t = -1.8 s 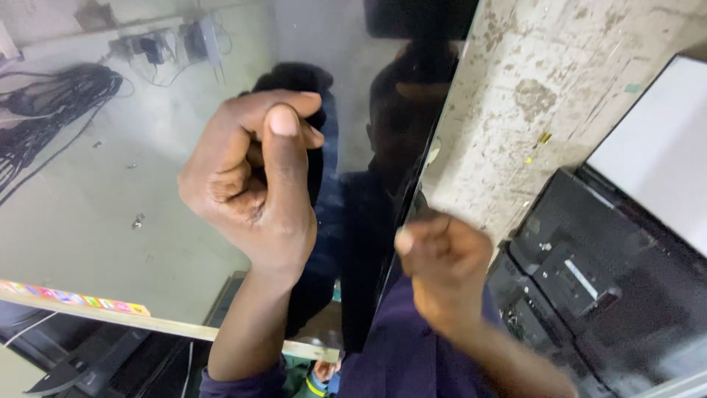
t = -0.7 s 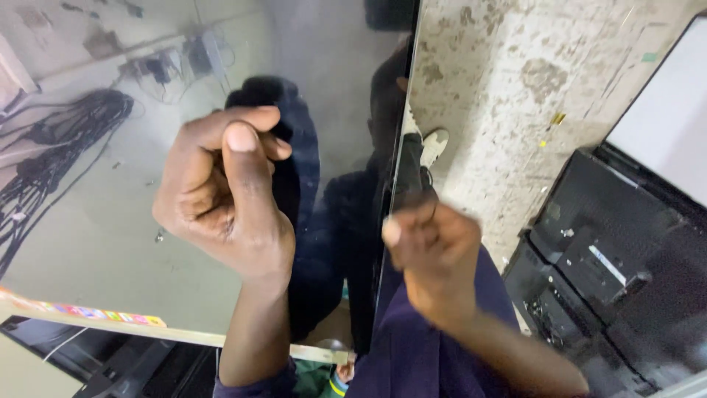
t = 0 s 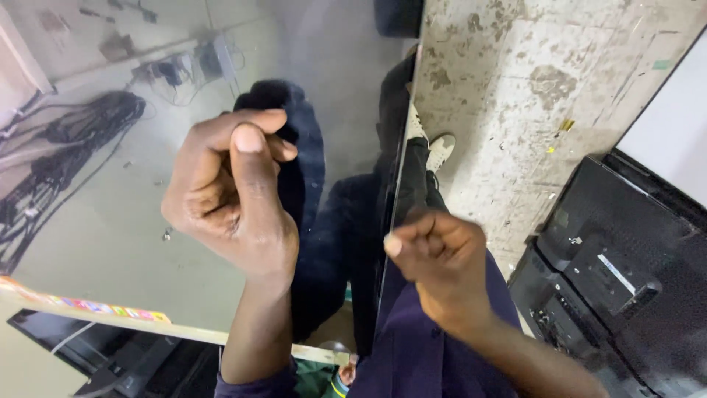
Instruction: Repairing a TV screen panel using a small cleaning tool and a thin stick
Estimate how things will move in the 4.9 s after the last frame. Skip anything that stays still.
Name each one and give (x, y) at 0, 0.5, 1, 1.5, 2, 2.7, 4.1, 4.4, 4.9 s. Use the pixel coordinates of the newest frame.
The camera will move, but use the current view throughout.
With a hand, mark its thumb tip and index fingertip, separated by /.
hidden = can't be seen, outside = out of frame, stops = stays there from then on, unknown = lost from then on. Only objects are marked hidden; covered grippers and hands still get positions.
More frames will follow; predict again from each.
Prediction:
small white cleaning wad: (390, 244) (396, 232) (393, 229) (388, 254) (391, 222) (390, 255) (391, 258) (390, 265) (393, 247)
left hand: (244, 131)/(274, 127) (239, 134)/(272, 129) (238, 133)/(271, 126) (247, 132)/(274, 126) (249, 129)/(277, 123) (245, 140)/(277, 127) (254, 139)/(281, 127) (259, 137)/(284, 126) (252, 143)/(280, 129)
right hand: (388, 237)/(398, 238) (392, 227)/(403, 226) (389, 231)/(398, 227) (387, 244)/(403, 250) (390, 230)/(399, 231) (387, 253)/(398, 248) (390, 250)/(399, 252) (387, 255)/(401, 256) (390, 242)/(399, 244)

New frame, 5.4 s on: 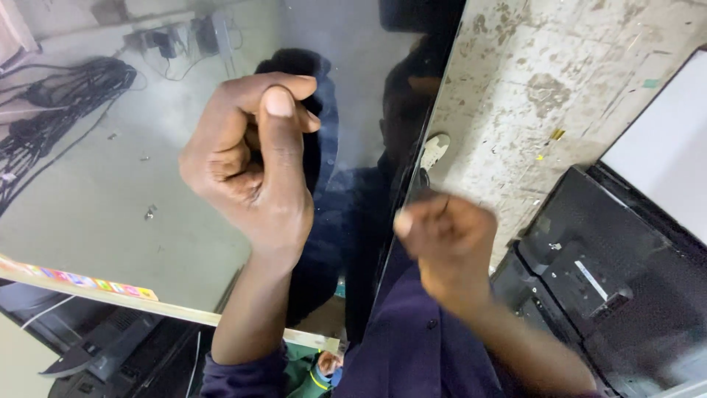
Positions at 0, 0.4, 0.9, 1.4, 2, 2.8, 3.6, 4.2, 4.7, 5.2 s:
small white cleaning wad: (400, 223) (415, 189) (411, 182) (662, 204) hidden outside (379, 288) stops
thin wooden stick: hidden hidden hidden hidden hidden hidden (440, 219) (428, 220) (425, 221) (419, 222)
left hand: (272, 97)/(304, 91) (234, 101)/(290, 103) (217, 88)/(275, 93) (535, 381)/(523, 294) unknown
right hand: (399, 220)/(408, 222) (409, 198)/(421, 207) (417, 185)/(419, 189) (651, 210)/(642, 204) unknown

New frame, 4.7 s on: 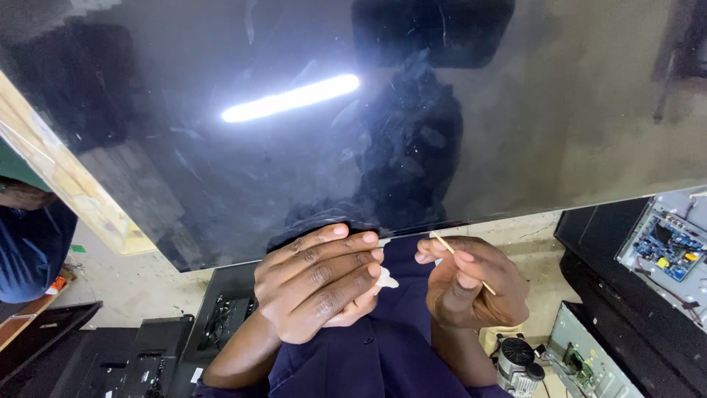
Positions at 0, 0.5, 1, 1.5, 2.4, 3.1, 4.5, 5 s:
thin wooden stick: (464, 263) (466, 261) (479, 258) (516, 250) (504, 251) (453, 259) (465, 263) (478, 258)
right hand: (470, 272)/(457, 256) (453, 249)/(449, 244) (466, 245)/(457, 244) (503, 235)/(489, 240) (489, 242)/(479, 243) (454, 242)/(446, 248) (451, 248)/(455, 243) (459, 247)/(455, 245)

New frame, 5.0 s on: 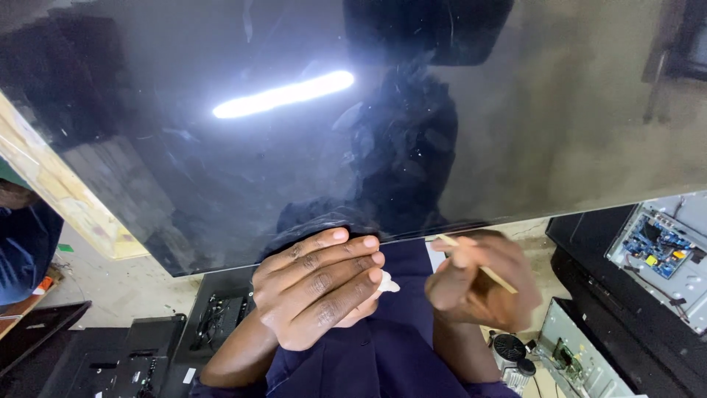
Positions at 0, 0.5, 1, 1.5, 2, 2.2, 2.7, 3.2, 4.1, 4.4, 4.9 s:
small white cleaning wad: (388, 284) (391, 284) (390, 284) (390, 284) (391, 285) (391, 285) (389, 284) (389, 287) (440, 276) (449, 265) (448, 246)
thin wooden stick: (478, 264) (474, 265) (513, 262) (505, 258) (458, 267) (471, 266) (473, 267) (515, 260) (704, 316) outside (685, 112)
left hand: (381, 285)/(385, 276) (383, 281)/(386, 277) (378, 277)/(386, 274) (383, 278)/(386, 277) (383, 287)/(387, 277) (383, 288)/(387, 277) (382, 287)/(386, 277) (380, 282)/(386, 279) (437, 277)/(434, 267) (446, 262)/(440, 248) (447, 249)/(441, 233)
right hand: (459, 254)/(455, 250) (471, 253)/(467, 248) (506, 247)/(502, 247) (489, 247)/(477, 245) (452, 253)/(451, 250) (459, 254)/(457, 250) (456, 255)/(459, 252) (497, 248)/(493, 253) (686, 306)/(663, 291) outside (627, 130)/(630, 122)

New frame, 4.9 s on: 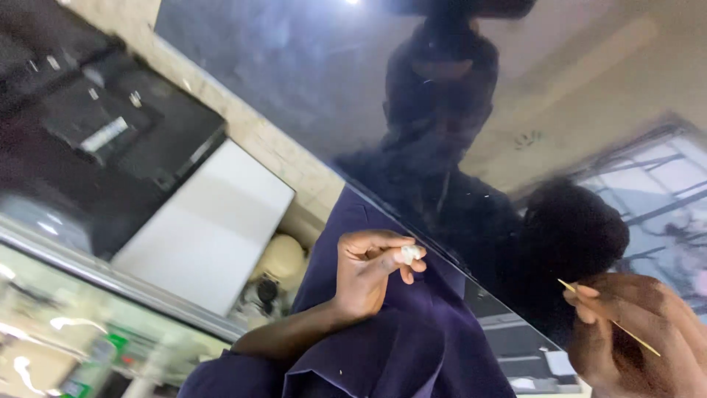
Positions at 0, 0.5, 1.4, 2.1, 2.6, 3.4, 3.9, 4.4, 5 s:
small white cleaning wad: (410, 253) (434, 262) (435, 240) (425, 229) (430, 238) (442, 257) (420, 226) (434, 247) (437, 248)
thin wooden stick: (609, 317) (600, 272) stops
left hand: (408, 255)/(412, 242) (430, 263)/(429, 253) (435, 245)/(429, 250) (429, 239)/(422, 247) (432, 247)/(426, 254) (438, 256)/(433, 266) (423, 239)/(418, 248) (432, 249)/(426, 260) (434, 249)/(428, 259)
right hand: (584, 302)/(583, 298) (569, 261)/(576, 249) (570, 259)/(584, 252) stops

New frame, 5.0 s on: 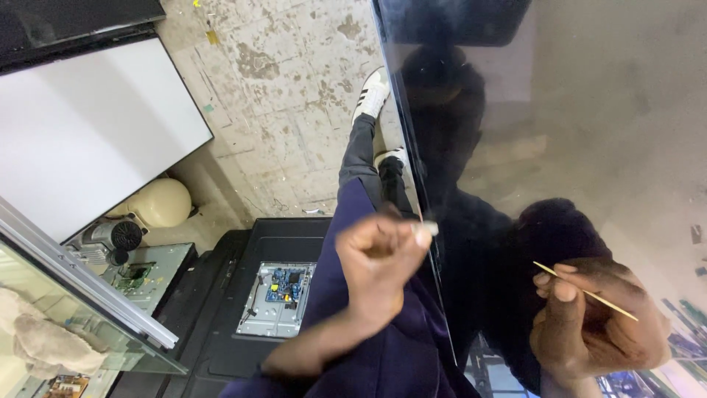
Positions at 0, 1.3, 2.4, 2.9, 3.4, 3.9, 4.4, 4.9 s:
small white cleaning wad: (429, 229) (432, 223) (429, 216) (429, 210) (434, 247) (433, 227) (431, 219) (435, 249)
left hand: (425, 229)/(412, 237) (430, 229)/(418, 235) (427, 220)/(413, 229) (428, 222)/(407, 236) (433, 243)/(418, 253) (431, 234)/(420, 240) (431, 236)/(419, 238) (434, 245)/(423, 254)

